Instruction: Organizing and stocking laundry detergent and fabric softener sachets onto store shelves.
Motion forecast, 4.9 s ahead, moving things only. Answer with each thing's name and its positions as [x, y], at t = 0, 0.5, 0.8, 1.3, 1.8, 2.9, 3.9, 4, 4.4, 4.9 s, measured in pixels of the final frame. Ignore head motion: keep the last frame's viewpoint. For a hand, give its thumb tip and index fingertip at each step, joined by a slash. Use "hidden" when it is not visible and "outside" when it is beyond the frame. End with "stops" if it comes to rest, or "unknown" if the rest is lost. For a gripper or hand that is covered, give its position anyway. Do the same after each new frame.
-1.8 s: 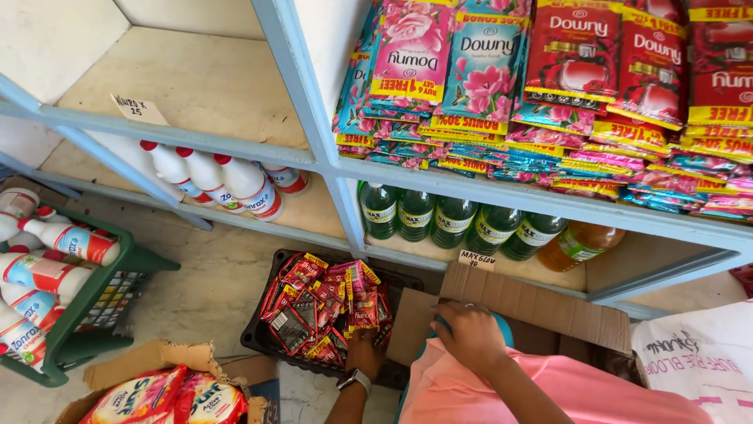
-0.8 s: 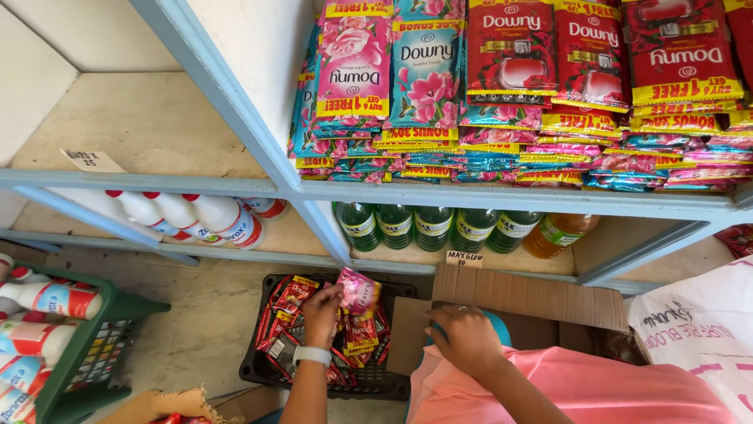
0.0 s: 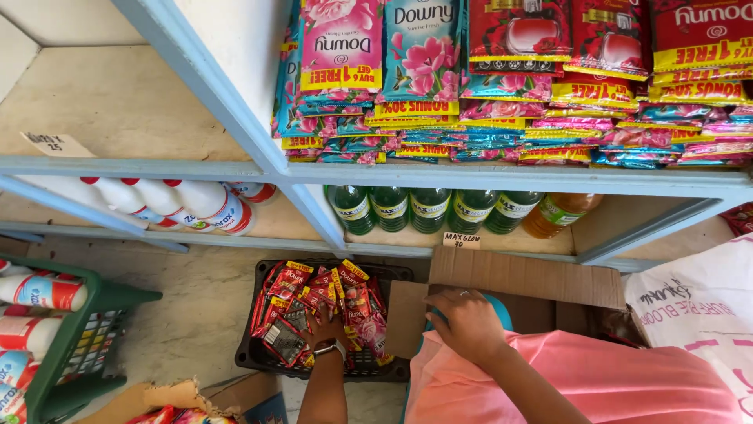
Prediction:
dark red sachet with barcode: hidden [352, 298] [362, 346] stops
folded red Downy sachet strip: hidden hidden hidden [317, 303] [330, 299] [486, 293] outside outside outside outside
left hand: [340, 331]/[337, 310] [334, 299]/[336, 288] [333, 342]/[318, 320] [315, 327]/[296, 315] [324, 323]/[314, 300] [454, 310]/[424, 251] outside outside outside outside
right hand: [429, 317]/[428, 302] [427, 320]/[426, 304] [430, 321]/[429, 306] [433, 319]/[431, 306] [426, 319]/[425, 305] [479, 300]/[470, 286] [708, 85]/outside [705, 89]/outside [705, 86]/outside [704, 89]/outside

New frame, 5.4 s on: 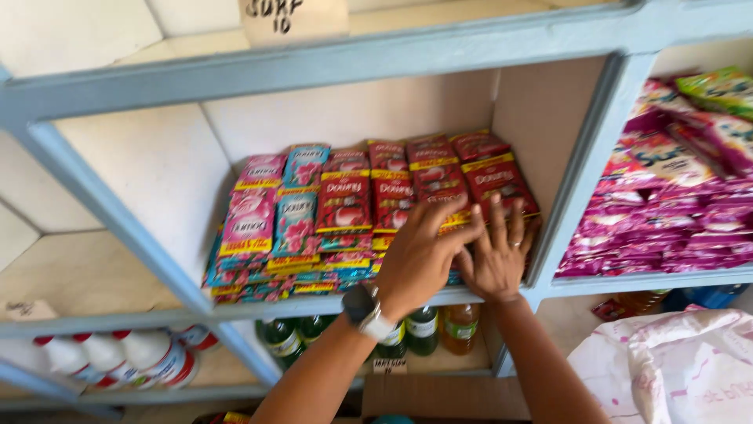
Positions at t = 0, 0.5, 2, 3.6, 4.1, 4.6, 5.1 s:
long red Downy sachet strip: hidden hidden outside outside outside outside [313, 411]
left hand: [458, 247]/[476, 230] outside outside unknown
right hand: [455, 244]/[476, 206] outside outside outside outside [341, 420]/[345, 414] [417, 400]/[408, 404]

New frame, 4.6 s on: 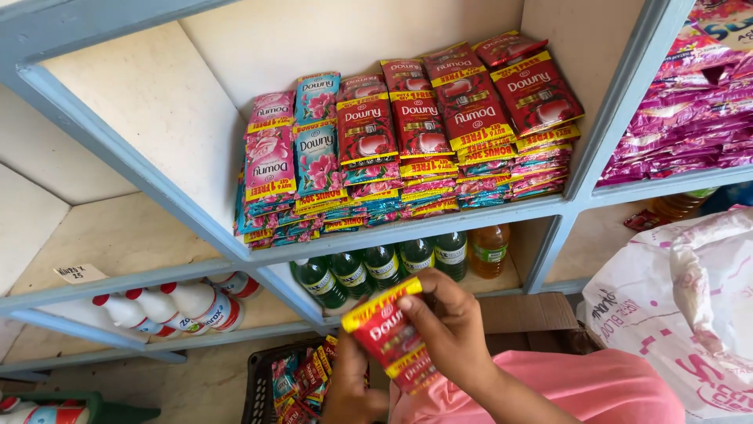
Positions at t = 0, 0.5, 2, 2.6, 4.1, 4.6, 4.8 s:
long red Downy sachet strip: [394, 336] [373, 305] [474, 78] [482, 80] hidden hidden hidden
left hand: [384, 353]/[368, 306] [366, 299]/[359, 286] [474, 56]/[461, 34] [495, 61]/[479, 48] outside/[343, 418] [349, 404]/[337, 391] [338, 398]/[334, 387]
right hand: [403, 305]/[406, 300] [465, 292]/[456, 297] [520, 115]/[543, 72] [509, 142]/[505, 109] [371, 417]/[357, 397] [373, 409]/[365, 393] [373, 408]/[365, 392]

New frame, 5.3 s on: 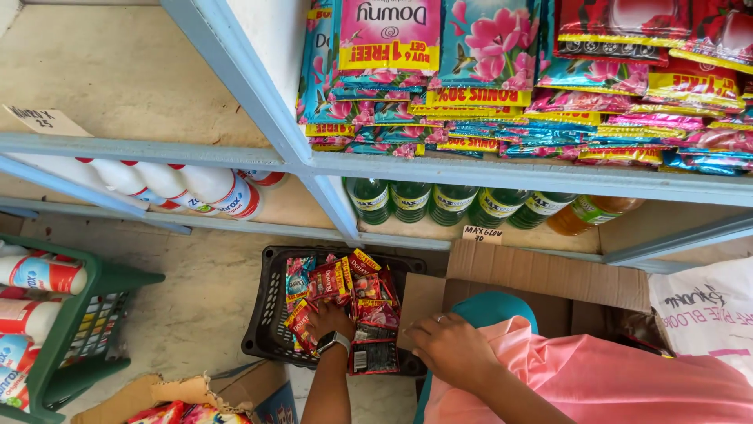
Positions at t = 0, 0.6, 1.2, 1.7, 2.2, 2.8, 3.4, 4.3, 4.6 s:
blue Downy sachet strip: [299, 277] [324, 290] [452, 334] [540, 350] [489, 272] [484, 284] [494, 296] [522, 263] [600, 228]
left hand: [351, 319]/[331, 307] [305, 318]/[304, 309] [465, 377]/[416, 337] [436, 292]/[433, 255] [622, 322]/[658, 237] [523, 176]/[519, 122] [437, 229]/[456, 198] [527, 300]/[473, 242] [687, 241]/[627, 129]
right hand: [417, 354]/[410, 333] [420, 326]/[415, 303] [477, 351]/[453, 344] outside [551, 373]/[586, 263] [546, 325]/[532, 307] [581, 301]/[574, 292] [594, 312]/[609, 269] [724, 260]/[717, 198]

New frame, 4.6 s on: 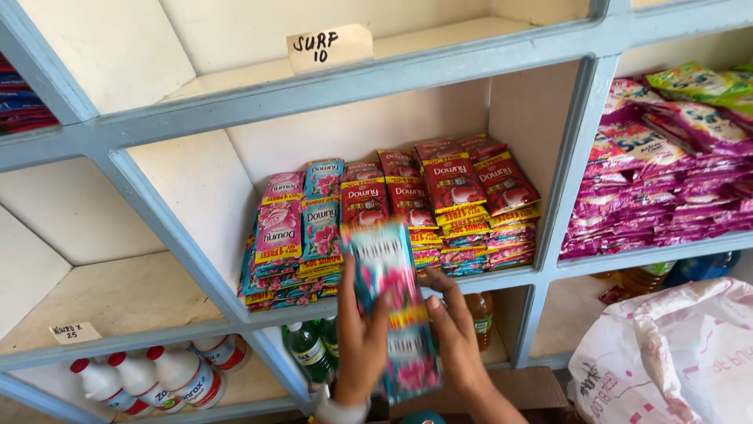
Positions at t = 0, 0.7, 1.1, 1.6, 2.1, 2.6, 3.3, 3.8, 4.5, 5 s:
blue Downy sachet strip: [393, 306] [406, 190] [406, 195] [405, 200] [406, 206] [411, 247] stops
left hand: [386, 293]/[351, 256] [391, 153]/[373, 136] [401, 147]/[393, 145] [411, 146]/[399, 135] [417, 158]/[406, 142] [292, 241]/[300, 215] [251, 336]/[252, 321] [150, 416]/[147, 403] outside outside
right hand: [429, 301]/[426, 276] [431, 238]/[435, 201] [415, 225]/[434, 181] [422, 214]/[436, 179] [420, 231]/[432, 188] [359, 349]/[359, 301] outside/[324, 397] outside outside outside

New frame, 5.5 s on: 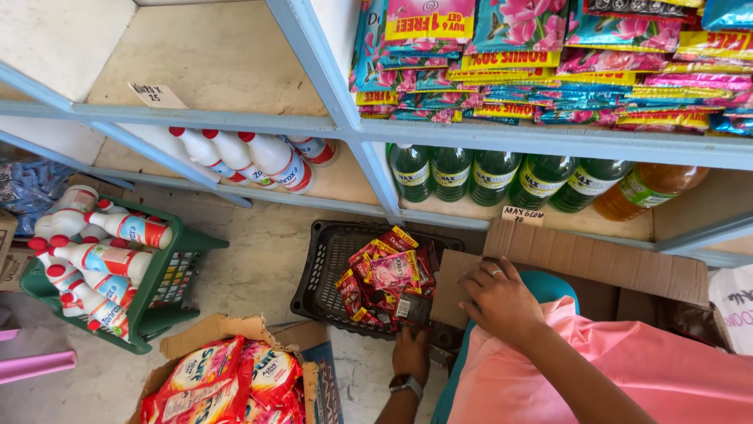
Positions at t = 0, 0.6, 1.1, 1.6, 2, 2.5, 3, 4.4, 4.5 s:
pink Downy sachet: [395, 271] [395, 271] [427, 269] [421, 286] [421, 286] [421, 286] hidden hidden hidden
short red Downy sachet strip: hidden hidden hidden hidden [398, 260] [431, 251] [481, 264] outside outside
left hand: [425, 353]/[427, 334] [385, 318]/[382, 301] [409, 259]/[402, 254] [407, 269]/[401, 252] [422, 269]/[419, 252] [409, 266]/[407, 260] [436, 295]/[427, 268] outside outside
right hand: [463, 306]/[460, 280] [464, 309]/[461, 285] [463, 308]/[460, 284] [463, 308]/[461, 286] [467, 306]/[465, 285] [474, 269]/[462, 273] [487, 272]/[488, 232] outside outside

